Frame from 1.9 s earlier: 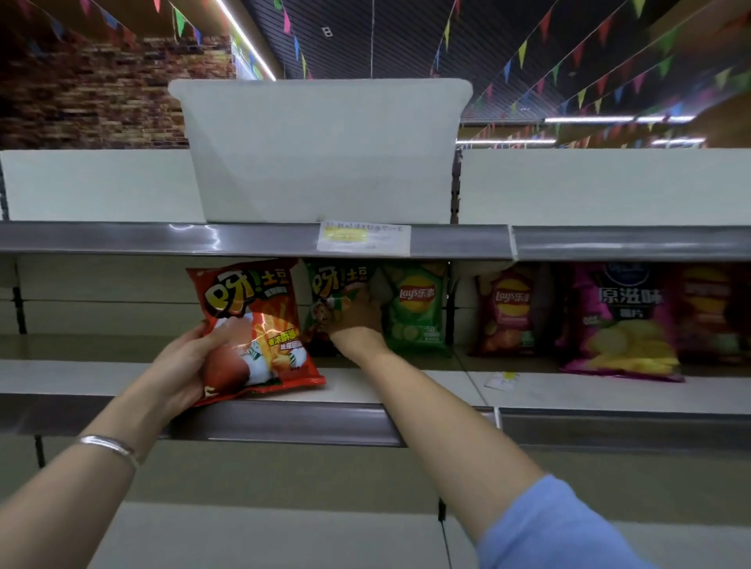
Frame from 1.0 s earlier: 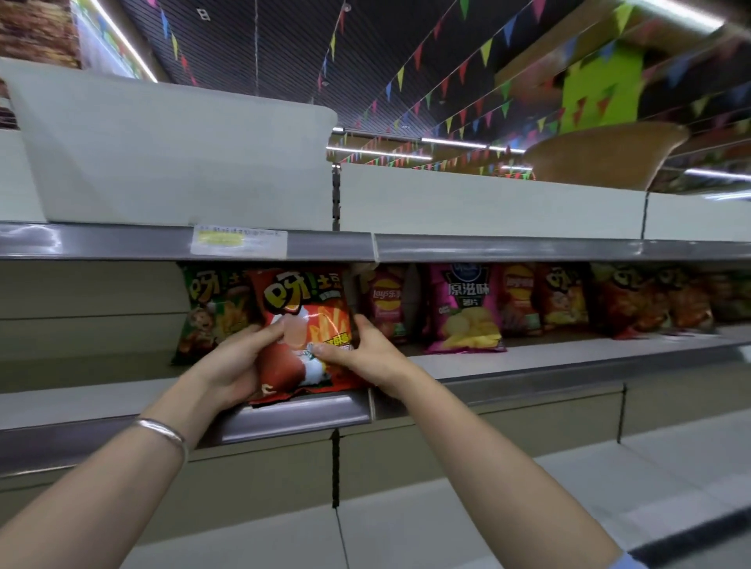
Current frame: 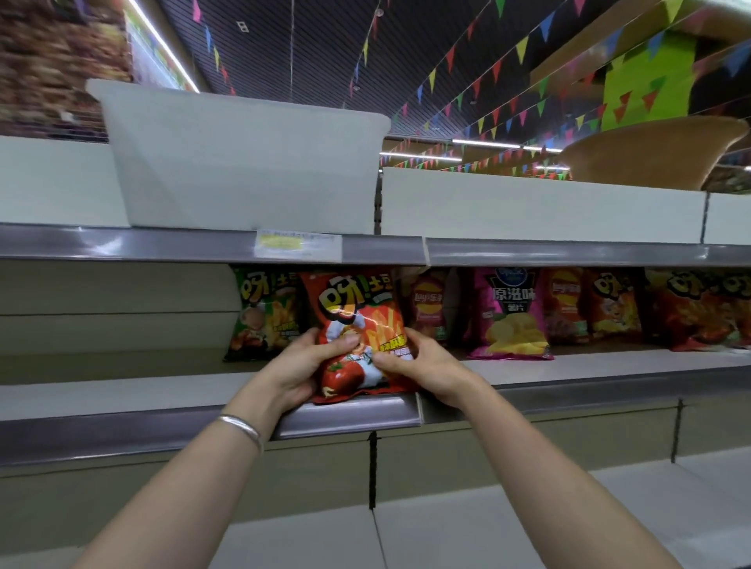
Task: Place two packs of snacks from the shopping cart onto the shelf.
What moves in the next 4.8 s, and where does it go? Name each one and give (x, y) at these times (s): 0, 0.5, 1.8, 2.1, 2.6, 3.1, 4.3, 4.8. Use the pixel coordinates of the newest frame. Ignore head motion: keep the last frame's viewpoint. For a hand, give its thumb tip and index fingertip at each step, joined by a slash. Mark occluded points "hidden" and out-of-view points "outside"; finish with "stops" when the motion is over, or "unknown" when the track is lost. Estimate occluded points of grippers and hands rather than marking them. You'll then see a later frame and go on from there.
red tomato potato-stick bag: (357, 334) (357, 334) (538, 410) (625, 408) (745, 380) outside (716, 352) (695, 336)
left hand: (359, 342)/(356, 330) (343, 318)/(351, 331) (532, 385)/(512, 374) (625, 383)/(598, 388) (745, 355)/(705, 367) outside (707, 324)/(705, 338) (732, 346)/(678, 324)
right hand: (371, 362)/(378, 339) (370, 359)/(379, 335) (588, 441)/(559, 413) (695, 456)/(643, 417) outside/(740, 376) outside outside/(721, 353) (736, 377)/(698, 334)

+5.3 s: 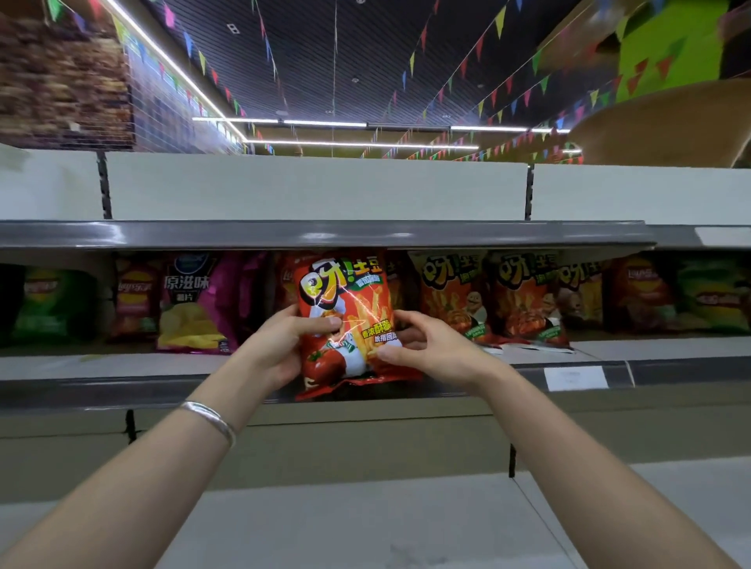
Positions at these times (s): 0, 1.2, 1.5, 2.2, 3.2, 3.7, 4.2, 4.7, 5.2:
red tomato potato-stick bag: (346, 321) (333, 319) (338, 314) (364, 304) (381, 297) (373, 301) (377, 301) (370, 303) (370, 303)
left hand: (345, 330)/(345, 311) (338, 330)/(327, 317) (341, 319)/(311, 303) (361, 312)/(363, 299) (363, 316)/(343, 284) (326, 328)/(315, 301) (265, 351)/(260, 331) (267, 350)/(262, 340) (189, 359)/(201, 337)
right hand: (374, 354)/(388, 312) (369, 359)/(372, 314) (373, 352)/(378, 306) (389, 335)/(396, 317) (372, 341)/(381, 329) (366, 335)/(382, 319) (373, 338)/(386, 319) (387, 336)/(407, 324) (207, 343)/(226, 309)

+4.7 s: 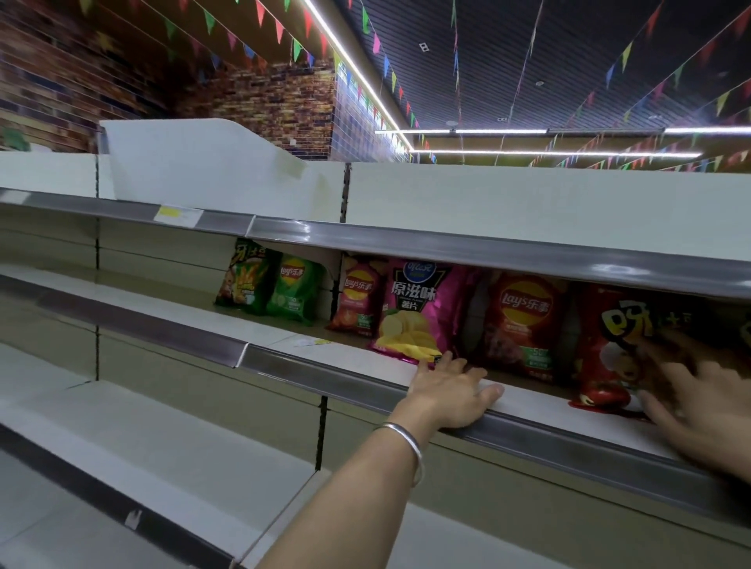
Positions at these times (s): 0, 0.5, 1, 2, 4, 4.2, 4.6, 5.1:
green potato-stick bag: (248, 276) (248, 276) (248, 276) (260, 280) hidden (221, 271) (206, 269) (167, 266)
magenta potato chip bag: (419, 311) (419, 311) (419, 311) (419, 311) hidden (427, 317) (330, 304) (228, 290)
left hand: (497, 384)/(480, 366) (429, 376)/(433, 352) (312, 341)/(325, 331) (265, 291)/(237, 274) unknown
right hand: (649, 404)/(674, 393) (452, 365)/(464, 329) (350, 347)/(353, 317) (340, 302)/(361, 308) unknown

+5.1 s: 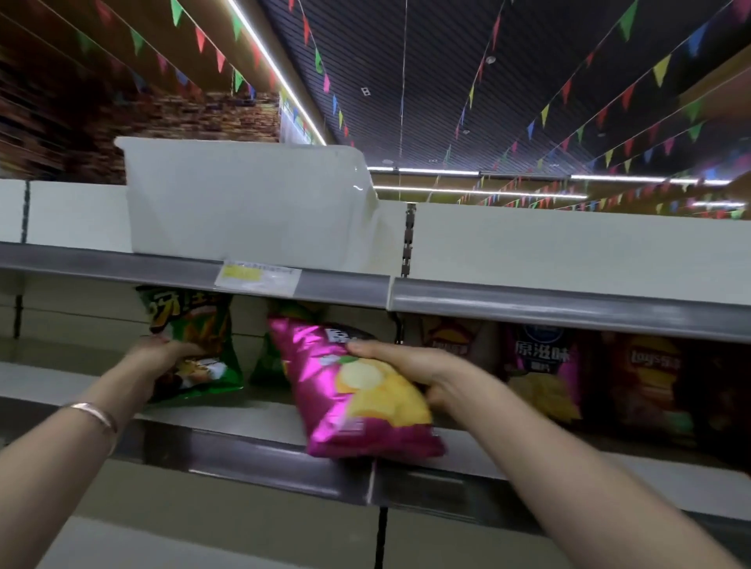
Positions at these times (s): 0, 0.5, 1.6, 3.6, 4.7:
green potato-stick bag: (191, 343) (116, 343) (85, 340) (156, 341) (159, 350)
magenta potato chip bag: (356, 387) (269, 369) (191, 338) (218, 333) (218, 333)
small pink Lay's chip bag: (449, 340) (449, 340) (449, 340) (391, 388) (360, 351)
left hand: (204, 356)/(193, 352) (137, 356)/(115, 359) (101, 365)/(120, 348) (176, 365)/(180, 345) (151, 383)/(180, 351)
right hand: (345, 356)/(346, 381) (253, 346)/(267, 359) (184, 328)/(222, 317) (369, 352)/(390, 358) (352, 361)/(393, 354)

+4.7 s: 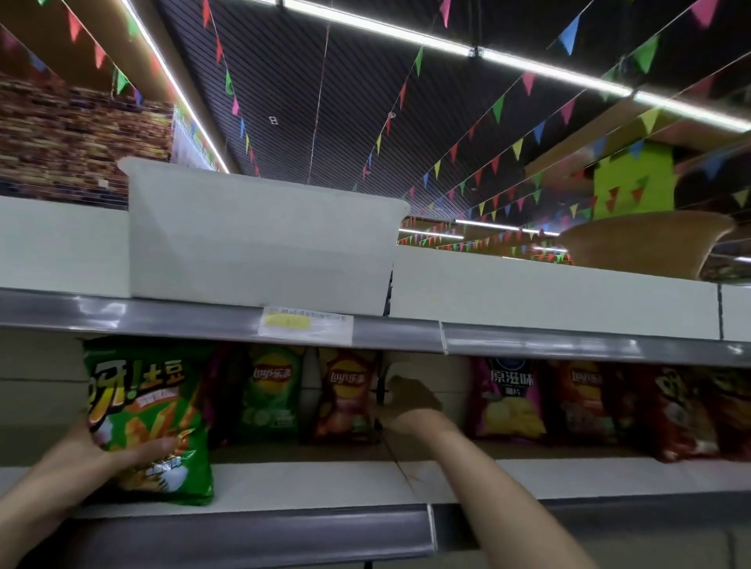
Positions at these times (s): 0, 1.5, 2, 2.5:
green potato-stick bag: (150, 420) hidden hidden (547, 485)
red Lay's chip bag: (583, 401) hidden hidden (603, 417)

